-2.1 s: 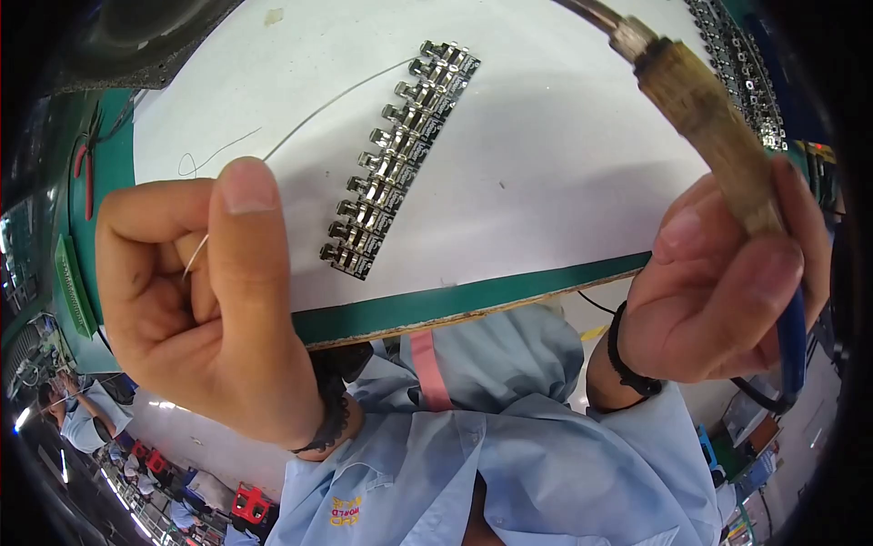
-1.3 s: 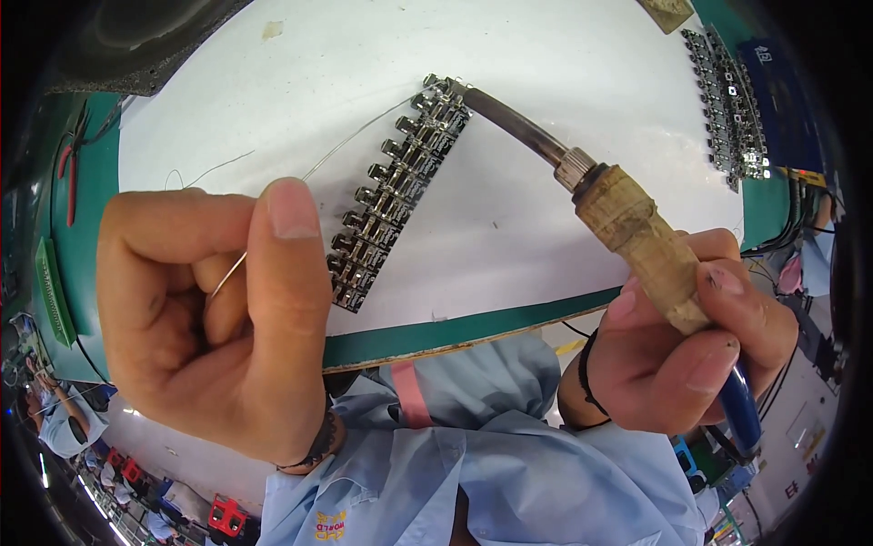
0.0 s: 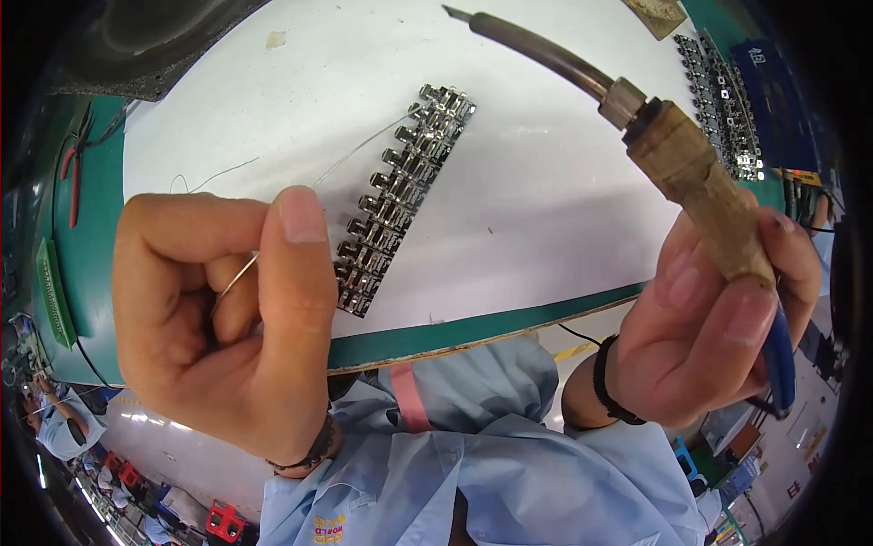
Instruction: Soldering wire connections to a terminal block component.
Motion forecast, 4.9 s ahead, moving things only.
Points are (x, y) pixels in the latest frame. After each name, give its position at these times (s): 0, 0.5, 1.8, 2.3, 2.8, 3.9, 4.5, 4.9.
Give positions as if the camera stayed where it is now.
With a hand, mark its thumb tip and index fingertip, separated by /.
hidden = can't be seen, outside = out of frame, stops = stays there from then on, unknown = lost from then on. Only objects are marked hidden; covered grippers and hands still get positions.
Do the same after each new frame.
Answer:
soldering iron with tape-wrapped blue handle: (686, 171) (648, 183) (633, 231) (628, 243) (624, 260) (638, 237) (613, 240) (610, 228)
length of silver solder wire: (325, 177) (332, 182) (335, 184) (351, 187) (376, 181) hidden (291, 257) (319, 201)
left hand: (294, 189)/(272, 252) (307, 189)/(274, 260) (316, 182)/(282, 250) (333, 188)/(299, 253) (348, 186)/(313, 251) unknown
right hand: (759, 292)/(752, 178) (762, 303)/(739, 215) (738, 334)/(721, 242) (687, 352)/(682, 241) (632, 421)/(665, 269) (672, 386)/(687, 248) (707, 373)/(707, 258) (737, 348)/(727, 256)

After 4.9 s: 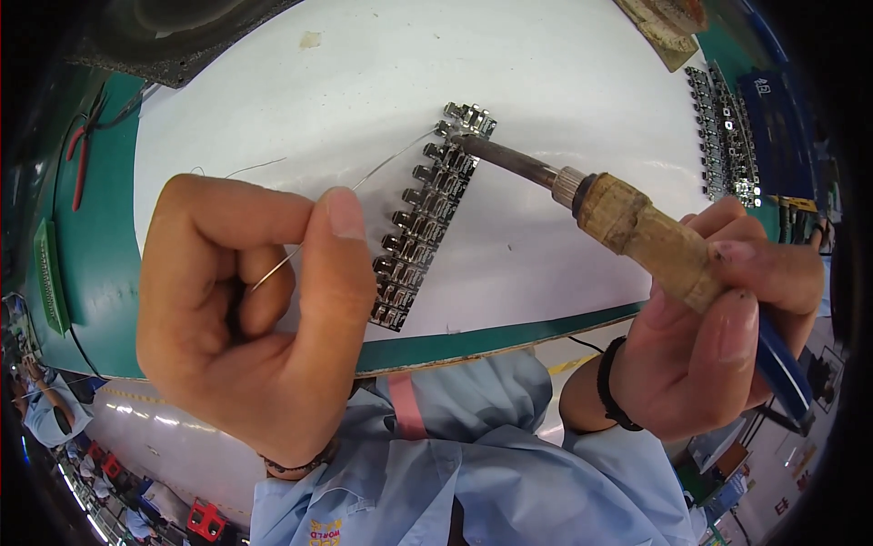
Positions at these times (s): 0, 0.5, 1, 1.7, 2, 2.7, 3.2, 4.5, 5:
soldering iron with tape-wrapped blue handle: (632, 225) (639, 309) (609, 296) (629, 312) (665, 296) (672, 296) (694, 312) (605, 301) (636, 299)
length of silver solder wire: (357, 187) (371, 210) (385, 212) (390, 214) (419, 233) (422, 292) (463, 240) (358, 232) (329, 230)
left hand: (338, 190)/(302, 247) (352, 215)/(316, 264) (365, 212)/(334, 260) (375, 213)/(337, 268) (395, 230)/(360, 279) (445, 240)/(423, 284) (444, 235)/(410, 288) (382, 184)/(355, 228) (366, 179)/(331, 222)
right hand: (744, 330)/(732, 250) (721, 427)/(720, 349) (678, 415)/(681, 334) (710, 428)/(717, 354) (730, 389)/(734, 322) (741, 383)/(735, 321) (746, 378)/(744, 315) (655, 428)/(683, 336) (705, 414)/(718, 337)

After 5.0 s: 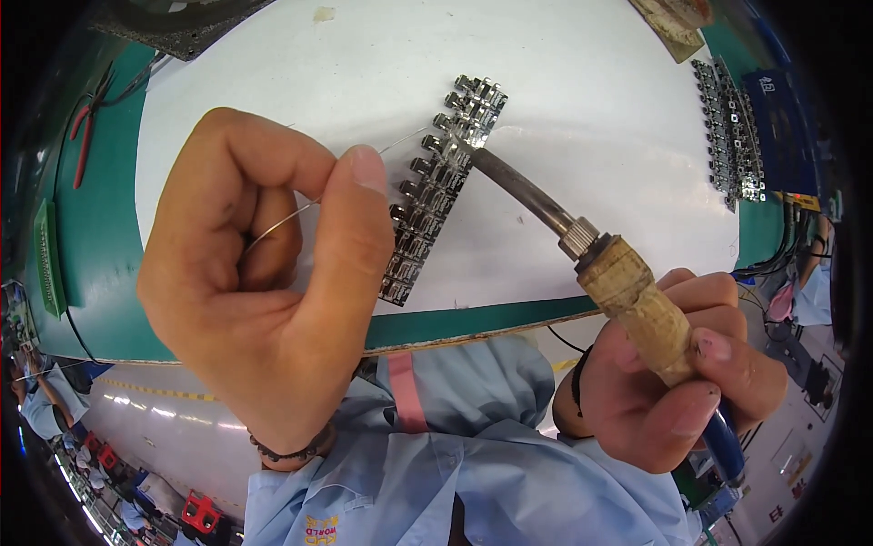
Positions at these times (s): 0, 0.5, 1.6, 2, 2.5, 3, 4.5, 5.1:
soldering iron with tape-wrapped blue handle: (623, 287) (633, 274) hidden (603, 336) (568, 353) (601, 365) (590, 315) (617, 299)
length of silver solder wire: (314, 203) (338, 223) (331, 253) (342, 271) (345, 276) (313, 283) (335, 270) (340, 220)
left hand: (352, 156)/(315, 195) (358, 189)/(324, 219) (361, 210)/(323, 249) (372, 233)/(332, 271) (371, 241)/(340, 274) (354, 241)/(315, 280) (360, 244)/(332, 270) (307, 235)/(288, 245)
right hand: (696, 411)/(711, 330) (715, 386)/(722, 325) unknown

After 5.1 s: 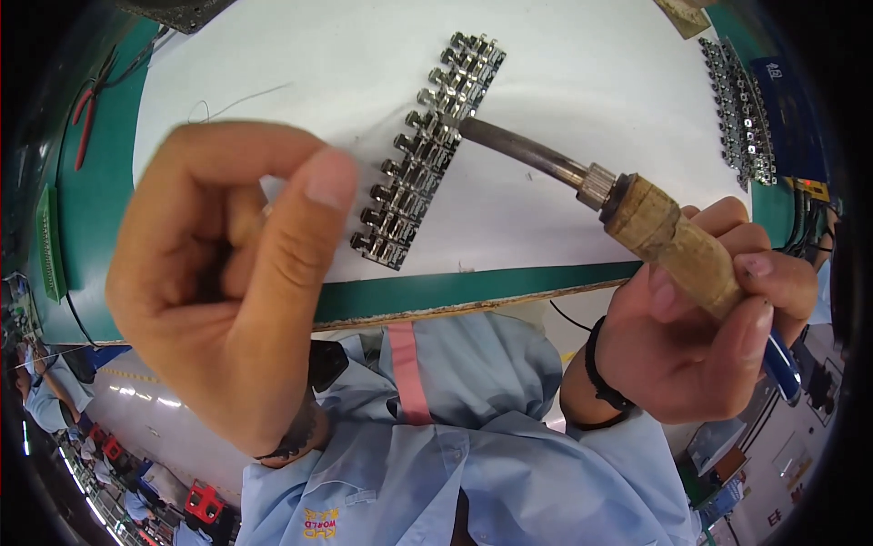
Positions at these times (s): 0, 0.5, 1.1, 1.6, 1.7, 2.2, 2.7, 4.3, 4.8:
soldering iron with tape-wrapped blue handle: (652, 229) (644, 179) (611, 175) (602, 177) (596, 180) (637, 187) (567, 275) (699, 246) (661, 211)
length of silver solder wire: (355, 142) (303, 147) (275, 181) (285, 174) (279, 181) (242, 187) (278, 217) (439, 99) (357, 89)
left hand: (318, 156)/(297, 170) (297, 158)/(291, 159) (311, 160)/(288, 178) (324, 153)/(292, 169) (318, 155)/(287, 170) (283, 156)/(258, 165) (319, 191)/(282, 208) (407, 95)/(378, 109) (379, 83)/(350, 88)
right hand: (761, 327)/(748, 254) (755, 248)/(713, 163) (747, 277)/(711, 191) (750, 296)/(728, 206) (747, 300)/(724, 207) (755, 289)/(725, 214) (655, 437)/(666, 338) (752, 357)/(758, 292) (742, 313)/(740, 248)

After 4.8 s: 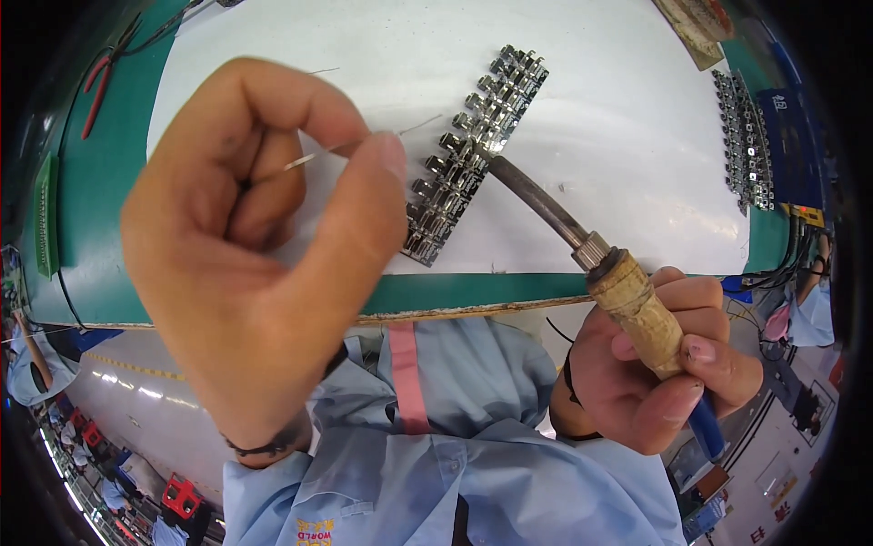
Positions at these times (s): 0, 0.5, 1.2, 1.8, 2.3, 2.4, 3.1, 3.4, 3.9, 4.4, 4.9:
soldering iron with tape-wrapped blue handle: (626, 296) (601, 299) (571, 304) (557, 288) (574, 300) (578, 307) (592, 306) (586, 315) (599, 317) (595, 314) (600, 320)
length of silver solder wire: (344, 145) (367, 94) (339, 82) (335, 79) (337, 75) (332, 75) (351, 78) (346, 90) (278, 150) (333, 112) (327, 112)
left hand: (366, 141)/(337, 143) (403, 131)/(382, 129) (397, 149)/(375, 140) (398, 152)/(377, 149) (406, 146)/(385, 143) (397, 148)/(375, 145) (411, 143)/(387, 144) (413, 159)/(387, 153) (325, 172)/(290, 185) (382, 166)/(365, 164) unknown
right hand: (686, 405)/(699, 343) (679, 408)/(691, 342) (651, 427)/(665, 351) (640, 412)/(646, 336) (644, 417)/(658, 345) (647, 422)/(664, 354) (661, 402)/(673, 346) (652, 411)/(665, 357) (674, 407)/(672, 356) (664, 409)/(666, 355) (666, 417)/(673, 359)

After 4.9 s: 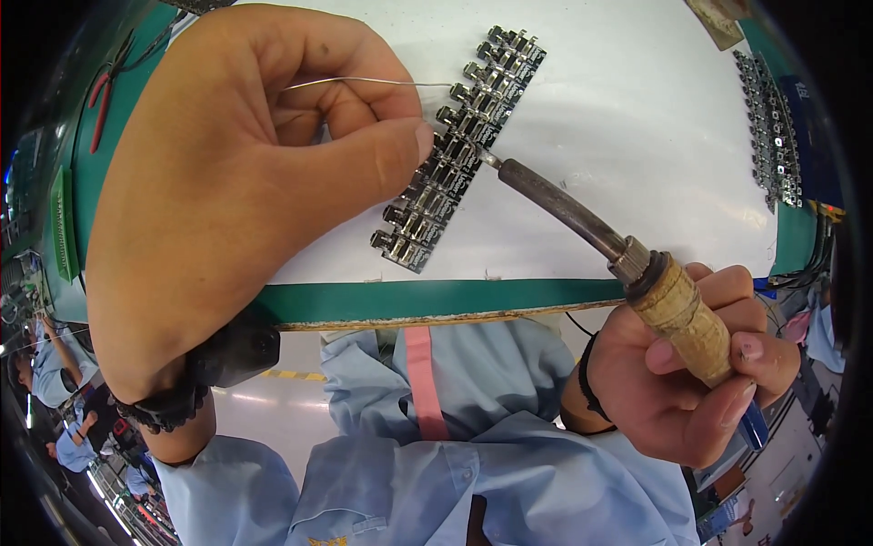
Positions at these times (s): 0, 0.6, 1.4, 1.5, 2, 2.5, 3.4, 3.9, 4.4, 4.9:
soldering iron with tape-wrapped blue handle: (671, 300) (668, 289) (672, 296) (670, 295) (666, 300) (671, 293) (671, 288) (696, 284) (664, 283) (661, 275)
length of silver solder wire: (357, 82) (349, 82) (319, 139) (316, 141) (321, 149) (335, 127) (321, 135) (353, 217) (322, 258) (327, 252)
right hand: (736, 402)/(745, 341) (739, 388)/(739, 334) (735, 391)/(738, 339) (733, 394)/(739, 339) (731, 405)/(738, 342) (737, 392)/(741, 342) (742, 383)/(740, 328) (769, 396)/(778, 324) (765, 410)/(774, 305) (758, 410)/(768, 324)

